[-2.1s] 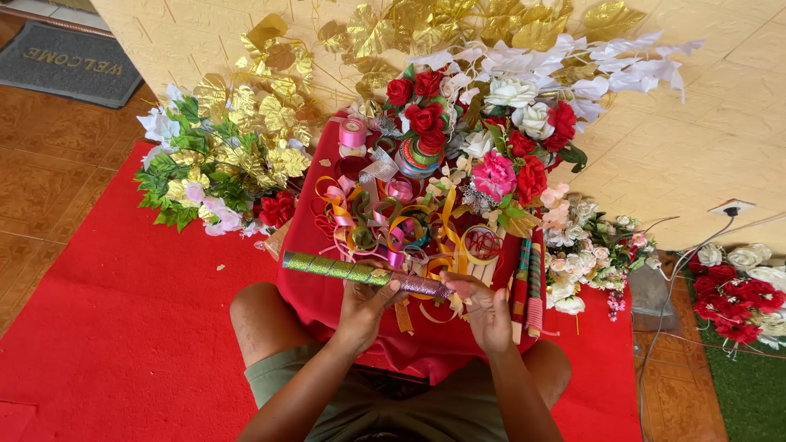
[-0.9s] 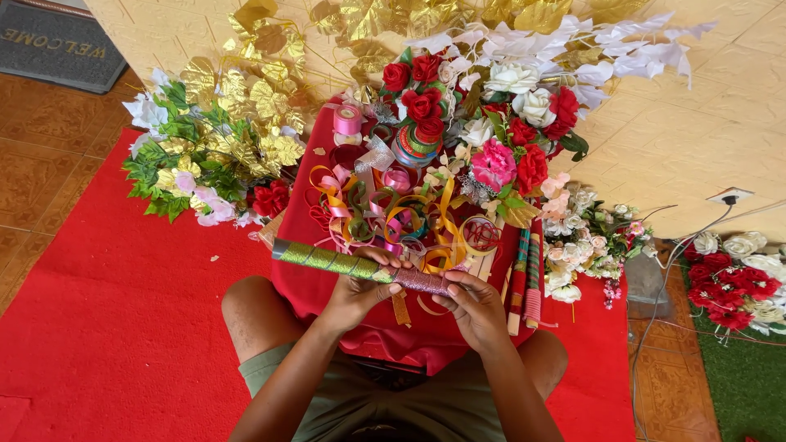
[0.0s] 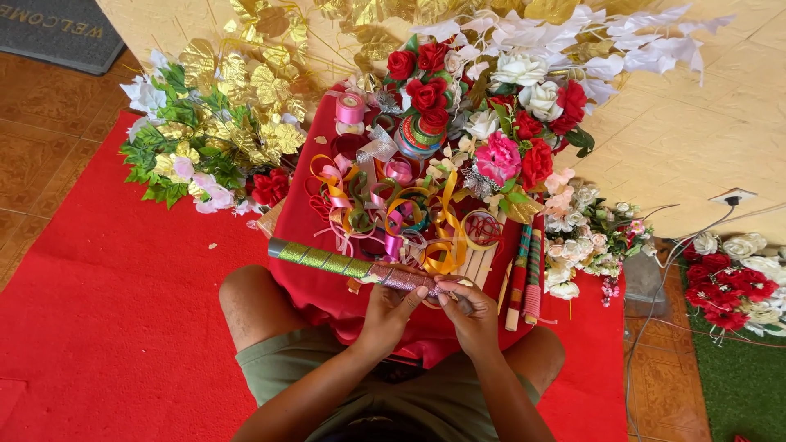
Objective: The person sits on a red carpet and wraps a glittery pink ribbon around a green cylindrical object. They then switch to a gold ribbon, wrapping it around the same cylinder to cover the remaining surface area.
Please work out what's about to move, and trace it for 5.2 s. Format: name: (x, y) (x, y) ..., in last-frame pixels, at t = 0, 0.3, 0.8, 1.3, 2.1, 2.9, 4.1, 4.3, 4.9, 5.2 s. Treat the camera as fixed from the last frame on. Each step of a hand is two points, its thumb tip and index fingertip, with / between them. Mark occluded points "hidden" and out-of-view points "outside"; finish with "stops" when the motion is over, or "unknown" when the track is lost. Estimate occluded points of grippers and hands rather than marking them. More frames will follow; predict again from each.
green and pink glitter-wrapped tube: (366, 271) (361, 272) (356, 278) (352, 281) (357, 277) (351, 297) (353, 329) stops
left hand: (429, 289)/(422, 264) (429, 291)/(424, 270) (431, 298)/(420, 278) (431, 302)/(416, 280) (440, 305)/(414, 280) (435, 313)/(414, 292) (441, 333)/(423, 294) (428, 328)/(410, 297) (429, 325)/(415, 305) (433, 325)/(417, 303)
right hand: (440, 298)/(441, 283) (435, 298)/(437, 278) (442, 303)/(444, 280) (438, 305)/(440, 285) (433, 311)/(438, 291) (451, 305)/(447, 296) (453, 307)/(450, 294) (449, 315)/(448, 299) (454, 311)/(450, 296) (455, 306)/(450, 292)

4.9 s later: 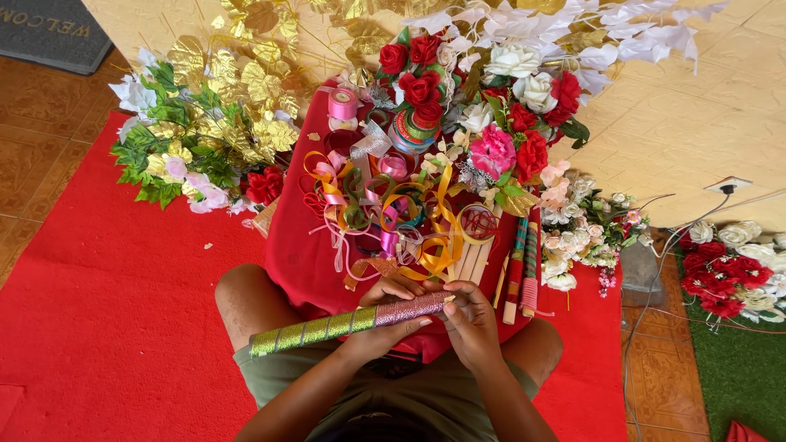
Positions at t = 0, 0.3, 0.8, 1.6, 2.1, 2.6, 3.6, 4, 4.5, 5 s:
green and pink glitter-wrapped tube: (352, 323) (353, 326) (367, 301) (385, 282) (392, 280) (391, 283) (392, 269) (392, 270) (392, 248) (371, 262)
left hand: (424, 321)/(409, 301) (428, 320)/(411, 298) (438, 396)/(446, 375) (400, 231)/(402, 236) (420, 289)/(413, 259) (425, 292)/(421, 270) (418, 287)/(420, 272) (409, 295)/(413, 280) (378, 273)/(375, 248) (374, 269)/(376, 251)
right hand: (449, 306)/(445, 290) (450, 301)/(445, 287) (458, 297)/(459, 283) (462, 288)/(467, 276) (469, 287)/(473, 274) (475, 276)/(477, 266) (467, 287)/(458, 278) (445, 304)/(441, 301) (439, 291)/(429, 283) (419, 302)/(419, 287)

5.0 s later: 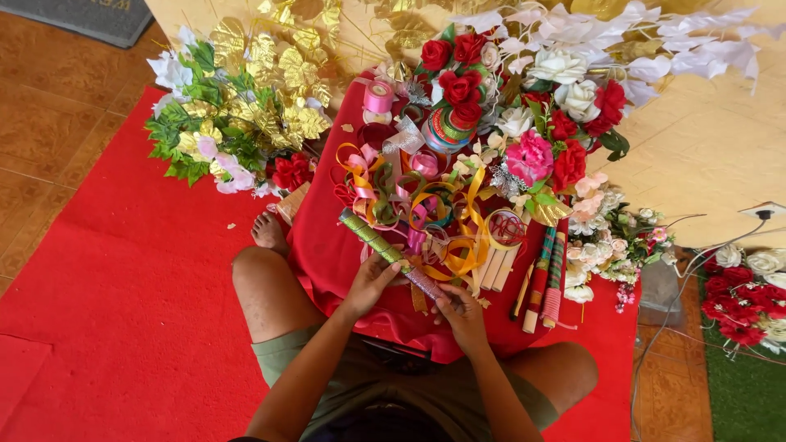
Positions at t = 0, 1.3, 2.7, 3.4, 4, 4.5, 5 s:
green and pink glitter-wrapped tube: (395, 258) (398, 266) (457, 256) (439, 256) (451, 254) (474, 236) (474, 227)
copper-gold glitter ribbon strip: hidden hidden hidden hidden (397, 223) (393, 246) (392, 246)
left hand: (399, 265)/(402, 247) (404, 274)/(406, 259) (408, 282)/(412, 282) (410, 270)/(413, 273) (382, 217)/(377, 216) (381, 233)/(380, 222) (388, 243)/(388, 229)
right hand: (439, 301)/(440, 286) (434, 307)/(434, 288) (441, 304)/(442, 295) (427, 306)/(431, 298) (436, 304)/(441, 293) (431, 289)/(445, 283) (424, 283)/(440, 275)

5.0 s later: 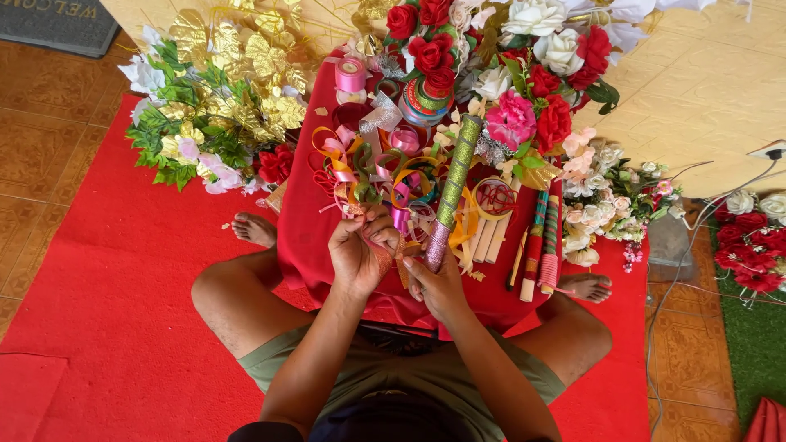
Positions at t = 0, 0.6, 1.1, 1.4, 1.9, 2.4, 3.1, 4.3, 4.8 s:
green and pink glitter-wrapped tube: (453, 196) (462, 210) (439, 240) (428, 254) (440, 234) (419, 267) (408, 275) (394, 294) (392, 296)
copper-gold glitter ribbon strip: (366, 226) (359, 227) (362, 234) (363, 235) (400, 264) (403, 288) (404, 304) (422, 301) (422, 303)
left hand: (361, 223)/(360, 209) (347, 221)/(345, 211) (358, 230)/(350, 225) (360, 233)/(351, 225) (402, 254)/(393, 241) (404, 261)/(398, 244) (415, 282)/(414, 264) (416, 308)/(430, 293) (415, 308)/(428, 297)
right hand: (407, 261)/(424, 251) (428, 282)/(444, 267) (435, 299)/(442, 286) (429, 303)/(436, 289) (435, 299)/(442, 287) (448, 312)/(452, 297) (440, 320)/(441, 308) (436, 334)/(434, 329) (434, 334)/(434, 326)

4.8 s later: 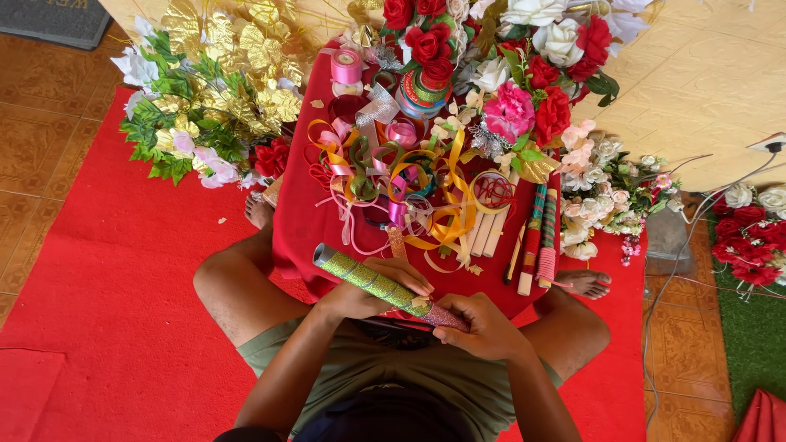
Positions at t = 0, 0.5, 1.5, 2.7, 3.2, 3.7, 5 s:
green and pink glitter-wrapped tube: (391, 292) (388, 302) (385, 311) (387, 310) (388, 310) (384, 315) (387, 309)
copper-gold glitter ribbon strip: (420, 300) (420, 309) (418, 316) stops
left hand: (413, 304)/(426, 293) (416, 315)/(423, 306) (407, 319)/(419, 318) (414, 319)/(421, 317) (413, 324)/(422, 316) (416, 346)/(420, 324) (417, 338)/(432, 308)
right hand: (433, 331)/(432, 323) (432, 339)/(432, 323) stops

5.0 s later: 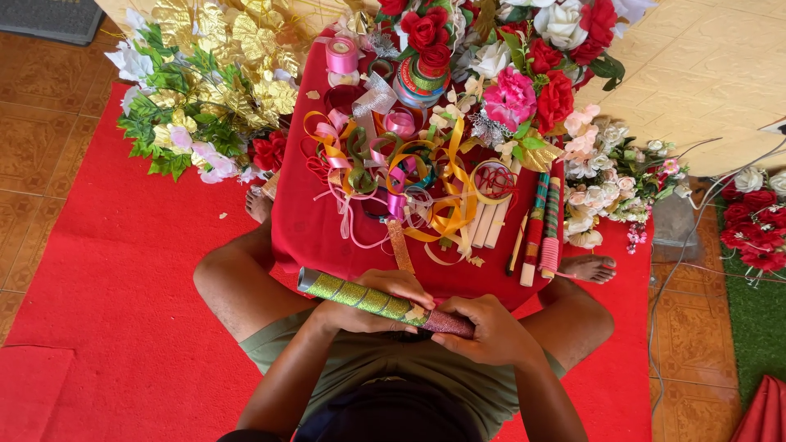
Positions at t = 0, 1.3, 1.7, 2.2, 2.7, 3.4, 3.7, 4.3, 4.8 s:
green and pink glitter-wrapped tube: (386, 304) (415, 248) (410, 251) (410, 250) (405, 251) (406, 251) (410, 244) (409, 245) (402, 250)
copper-gold glitter ribbon strip: (418, 313) (426, 267) (427, 267) (411, 290) (411, 284) (424, 271) (423, 268) (422, 264) (413, 278)
left hand: (417, 333)/(431, 304) (428, 273)/(429, 271) (429, 271)/(431, 272) (428, 268)/(431, 271) (429, 259)/(429, 274) (426, 270)/(424, 273) (424, 279)/(424, 265) (421, 273)/(419, 258) (426, 257)/(422, 264)
right hand: (432, 339)/(433, 324) (442, 288)/(454, 272) (443, 284)/(450, 271) (444, 281)/(456, 267) (444, 282)/(455, 267) (451, 288)/(438, 273) (453, 283)/(441, 270) (444, 284)/(442, 264) (439, 283)/(442, 261)

